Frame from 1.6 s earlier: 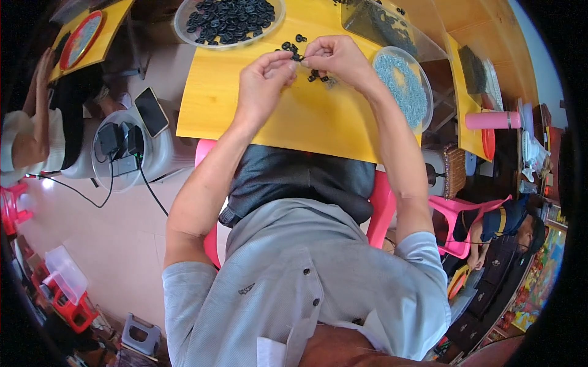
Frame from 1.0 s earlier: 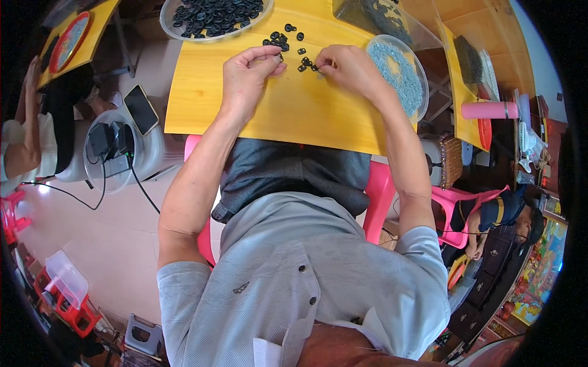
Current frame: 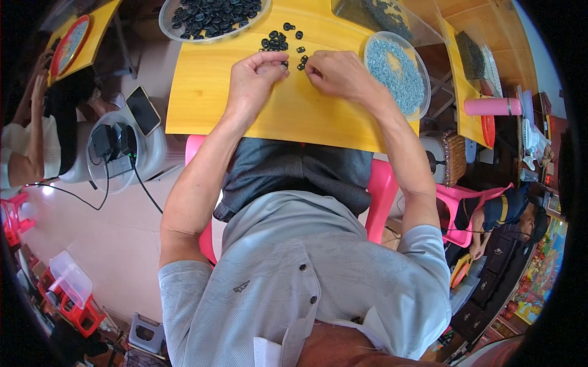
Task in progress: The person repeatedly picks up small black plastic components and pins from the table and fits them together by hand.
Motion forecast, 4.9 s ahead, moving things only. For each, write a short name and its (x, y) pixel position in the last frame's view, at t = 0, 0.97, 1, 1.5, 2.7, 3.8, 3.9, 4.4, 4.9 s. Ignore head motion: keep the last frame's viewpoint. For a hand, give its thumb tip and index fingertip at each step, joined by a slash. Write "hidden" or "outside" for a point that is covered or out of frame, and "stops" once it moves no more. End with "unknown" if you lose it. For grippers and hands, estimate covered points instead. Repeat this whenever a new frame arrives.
small black plastic clip: (285, 63) (290, 69) (289, 69) (288, 64) (291, 68) (287, 58) (291, 64) (294, 69) (294, 71)
black oval plastic base: hidden hidden hidden hidden hidden (301, 67) (304, 81) (307, 77) (308, 70)
right hand: (314, 71)/(313, 68) (305, 69)/(302, 67) (304, 69)/(301, 67) (297, 65)/(297, 64) (297, 65)/(296, 67) (310, 70)/(305, 61) (309, 83)/(306, 76) (306, 80)/(304, 72) (313, 74)/(309, 65)

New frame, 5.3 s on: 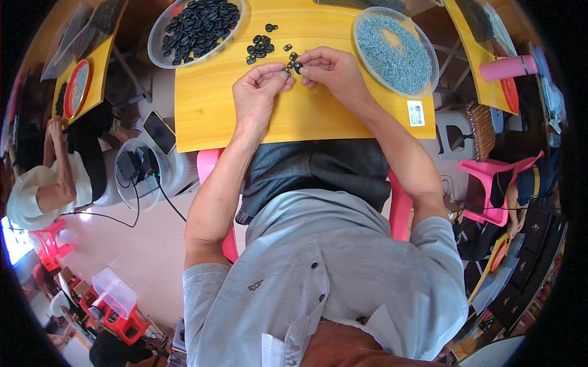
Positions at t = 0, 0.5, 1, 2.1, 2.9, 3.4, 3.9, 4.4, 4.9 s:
small black plastic clip: (287, 71) (289, 72) (290, 72) (298, 87) (304, 83) hidden hidden hidden hidden
black oval plastic base: (298, 67) (295, 69) (293, 68) (300, 87) (306, 83) hidden hidden hidden hidden
small black plastic clip: hidden hidden hidden hidden hidden hidden (276, 46) (290, 66) (289, 69)
left hand: (283, 73)/(283, 67) (284, 74)/(284, 68) (286, 74)/(286, 68) (301, 96)/(300, 81) (302, 93)/(299, 80) (306, 99)/(298, 94) (305, 96)/(300, 93) (285, 69)/(291, 68) (283, 70)/(285, 68)
right hand: (303, 70)/(298, 62) (302, 71)/(297, 65) (301, 70)/(295, 65) (305, 81)/(305, 72) (311, 80)/(310, 75) (254, 8)/(252, 3) (283, 49)/(280, 39) (293, 72)/(289, 61) (296, 70)/(293, 69)

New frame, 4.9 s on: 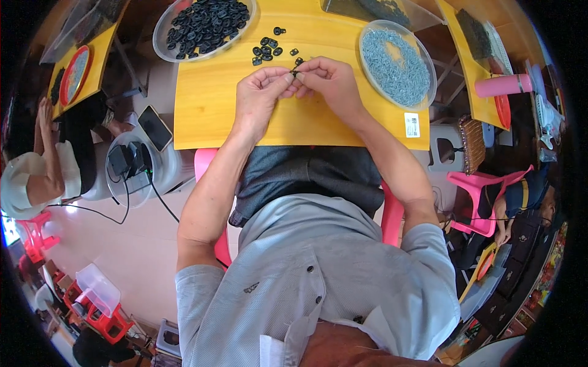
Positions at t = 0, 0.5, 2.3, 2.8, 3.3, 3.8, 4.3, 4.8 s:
right hand: (301, 75)/(298, 74) (301, 77)/(299, 77) (323, 51)/(321, 53) (316, 57)/(315, 55) (325, 64)/(324, 60) (318, 64)/(318, 61) (307, 72)/(310, 69) (309, 76)/(306, 74)

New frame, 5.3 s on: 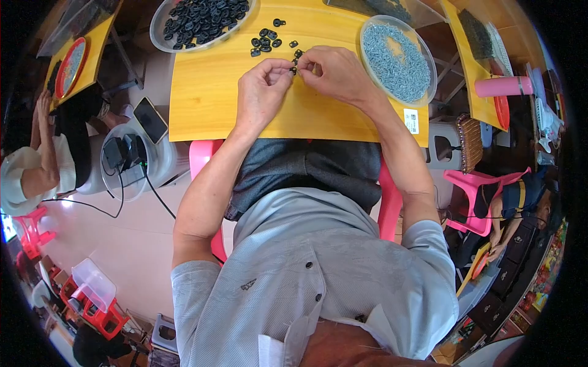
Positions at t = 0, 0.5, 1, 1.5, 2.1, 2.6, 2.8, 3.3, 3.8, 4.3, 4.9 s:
small black plastic clip: (294, 70) (290, 65) (294, 68) (289, 64) (269, 53) (282, 63) (280, 64) (282, 65) (286, 65) (285, 65) (294, 75)
black oval plastic base: (277, 43) (277, 43) (277, 43) (277, 43) (282, 44) (294, 59) (294, 61) (294, 61) (291, 63) (289, 63) (296, 75)
left hand: (290, 74)/(289, 67) (288, 67)/(287, 61) (291, 73)/(290, 67) (286, 67)/(285, 62) (269, 58)/(265, 51) (280, 67)/(277, 60) (279, 68)/(277, 61) (279, 69)/(278, 63) (281, 68)/(280, 63) (283, 67)/(282, 63) (297, 84)/(295, 65)
right hand: (308, 69)/(306, 68) (303, 66)/(299, 62) (303, 67)/(304, 68) (304, 55)/(303, 53) (288, 43)/(285, 37) (300, 60)/(293, 55) (300, 64)/(293, 59) (299, 65)/(293, 58) (297, 66)/(292, 60) (296, 64)/(291, 59) (300, 70)/(302, 65)

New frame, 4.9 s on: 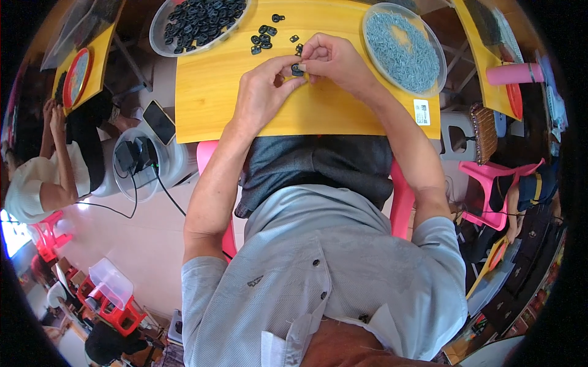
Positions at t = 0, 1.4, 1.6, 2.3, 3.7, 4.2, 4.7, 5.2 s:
small black plastic clip: (297, 70) (284, 39) hidden hidden hidden hidden hidden hidden
black oval plastic base: (298, 70) (282, 39) hidden hidden hidden hidden hidden hidden
small black plastic clip: hidden hidden hidden (297, 38) (297, 65) (295, 62) (293, 67) (300, 65)
left hand: (300, 79)/(296, 59) (306, 90)/(294, 85) (306, 90)/(293, 89) (306, 88)/(297, 86) (297, 72)/(299, 62) (292, 65)/(294, 58) (288, 68)/(297, 63) (302, 69)/(305, 59)
right hand: (302, 64)/(304, 59) (293, 33)/(290, 31) (262, 3)/(256, 1) (309, 24)/(309, 21) (346, 45)/(345, 41) (333, 56)/(332, 51) (329, 60)/(328, 57) (326, 63)/(326, 60)

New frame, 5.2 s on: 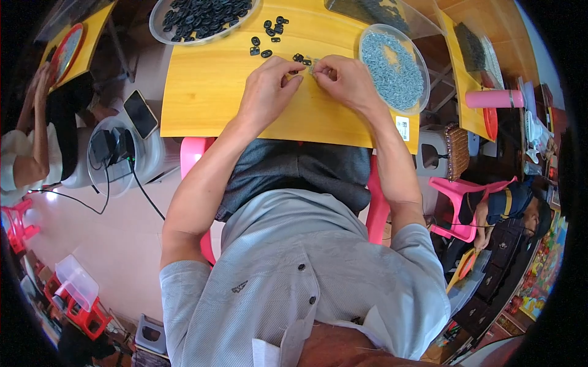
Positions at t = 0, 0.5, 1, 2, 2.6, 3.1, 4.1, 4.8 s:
small black plastic clip: (293, 72) (292, 78) (295, 77) (296, 73) (297, 75) (297, 78) (294, 74) (273, 57)
left hand: (297, 77)/(301, 67) (304, 82)/(301, 74) (306, 81)/(303, 73) (299, 76)/(302, 68) (298, 75)/(298, 71) (297, 79)/(297, 75) (295, 75)/(294, 71) (274, 62)/(274, 57)
right hand: (321, 74)/(320, 71) (315, 78)/(315, 72) (318, 76)/(318, 72) (316, 73)/(316, 67) (312, 75)/(312, 70) (311, 77)/(310, 75) (308, 73)/(306, 69) (308, 59)/(307, 56)

